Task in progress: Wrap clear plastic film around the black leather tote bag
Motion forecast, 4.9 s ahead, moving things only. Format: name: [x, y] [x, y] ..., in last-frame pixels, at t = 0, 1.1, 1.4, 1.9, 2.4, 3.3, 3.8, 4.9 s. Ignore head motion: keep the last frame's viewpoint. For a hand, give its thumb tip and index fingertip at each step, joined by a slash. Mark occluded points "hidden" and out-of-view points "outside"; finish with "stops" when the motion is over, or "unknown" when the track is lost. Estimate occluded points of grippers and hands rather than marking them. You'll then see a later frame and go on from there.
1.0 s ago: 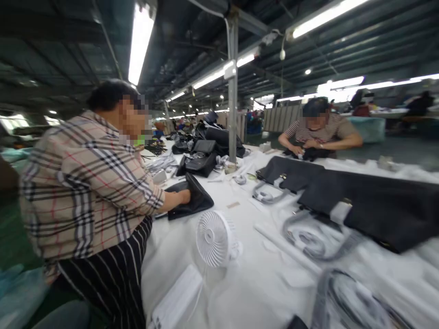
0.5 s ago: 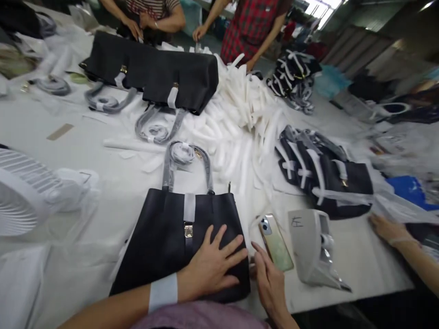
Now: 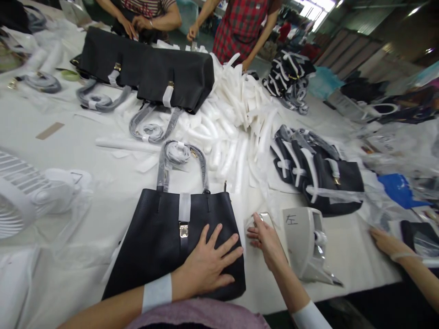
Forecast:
clear plastic film strip: [261, 221] [264, 222] [280, 235] [278, 235] [282, 256] [273, 292] hidden [181, 259]
left hand: [234, 279]/[243, 250] [235, 280]/[244, 250] [234, 280]/[244, 250] [235, 280]/[243, 249] [234, 278]/[242, 249] [233, 278]/[241, 249] [229, 268]/[235, 247] [169, 267]/[175, 259]
right hand: [252, 214]/[250, 221] [255, 222]/[253, 228] [264, 230]/[266, 232] [250, 240]/[252, 229] [261, 248]/[263, 251] [260, 268]/[268, 278] unknown

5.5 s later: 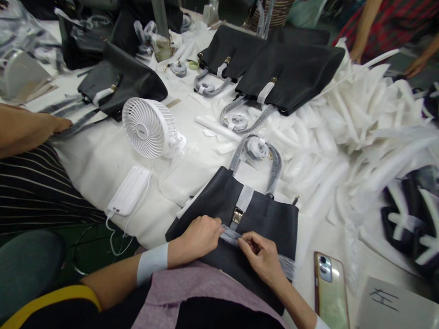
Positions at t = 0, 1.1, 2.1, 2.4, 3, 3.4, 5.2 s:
clear plastic film strip: [232, 237] [219, 227] [168, 191] [132, 179] [214, 234] [229, 244] [240, 227]
left hand: [222, 227]/[217, 232] [181, 191]/[183, 193] [169, 189]/[175, 183] [132, 171]/[148, 160] [210, 227]/[229, 207] [221, 233]/[237, 215] [250, 249]/[248, 217]
right hand: [238, 238]/[240, 245] [221, 232]/[222, 232] [221, 232]/[222, 231] [222, 232]/[222, 229] [225, 233]/[221, 222] [228, 234]/[221, 224] [286, 251]/[293, 236]

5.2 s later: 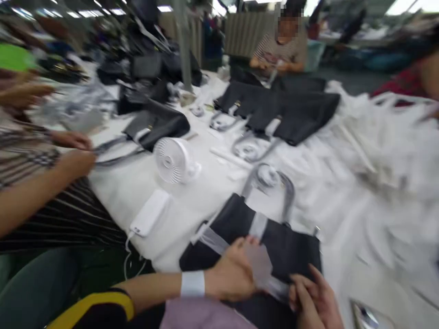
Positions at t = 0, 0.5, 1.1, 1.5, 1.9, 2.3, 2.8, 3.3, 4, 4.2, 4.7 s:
clear plastic film strip: [257, 265] [271, 287] [271, 291] [270, 294] [273, 297] [276, 298] [273, 298] [273, 293] [242, 274] [243, 276] [245, 277]
left hand: [270, 296]/[265, 254] [269, 299]/[269, 259] outside/[268, 258] [276, 326]/[268, 258] [275, 317]/[269, 260] [269, 301]/[270, 266] [264, 287]/[258, 283] [274, 299]/[292, 293] outside/[317, 326] outside/[315, 326] outside/[316, 328]
right hand: [311, 299]/[320, 282] [285, 324]/[300, 292] [333, 328]/outside [318, 318]/[326, 302] [317, 325]/outside [319, 315]/[315, 323] [318, 314]/[326, 323] [319, 316]/[327, 321] outside outside outside/[332, 326]

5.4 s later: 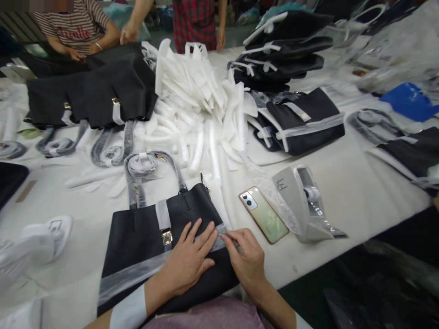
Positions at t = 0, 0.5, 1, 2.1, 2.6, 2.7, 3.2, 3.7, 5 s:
clear plastic film strip: [161, 263] [187, 254] [190, 258] [154, 264] [168, 251] [164, 250] [170, 249] [156, 266] [153, 268]
left hand: [211, 259]/[218, 234] [229, 251]/[231, 215] [225, 237]/[227, 215] [203, 267]/[213, 247] [220, 270]/[221, 233] [217, 264]/[218, 231] [217, 269]/[218, 235] [222, 271]/[226, 241] [220, 270]/[225, 241]
right hand: [227, 235]/[225, 232] [232, 236]/[227, 241] [234, 235]/[231, 238] [228, 233]/[230, 235] unknown

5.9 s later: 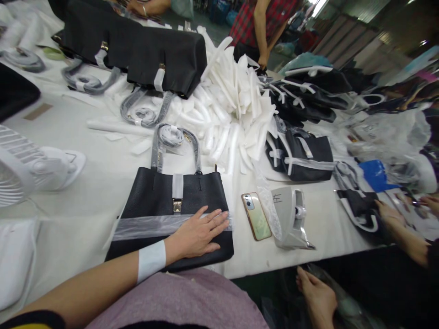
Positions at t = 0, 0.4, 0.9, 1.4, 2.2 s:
small piece of clear tape: [299, 267] [257, 239] [229, 218] stops
right hand: [301, 268]/[300, 276] [260, 238]/[260, 246] [229, 216]/[238, 225] [230, 217]/[241, 226] [233, 216]/[234, 216]

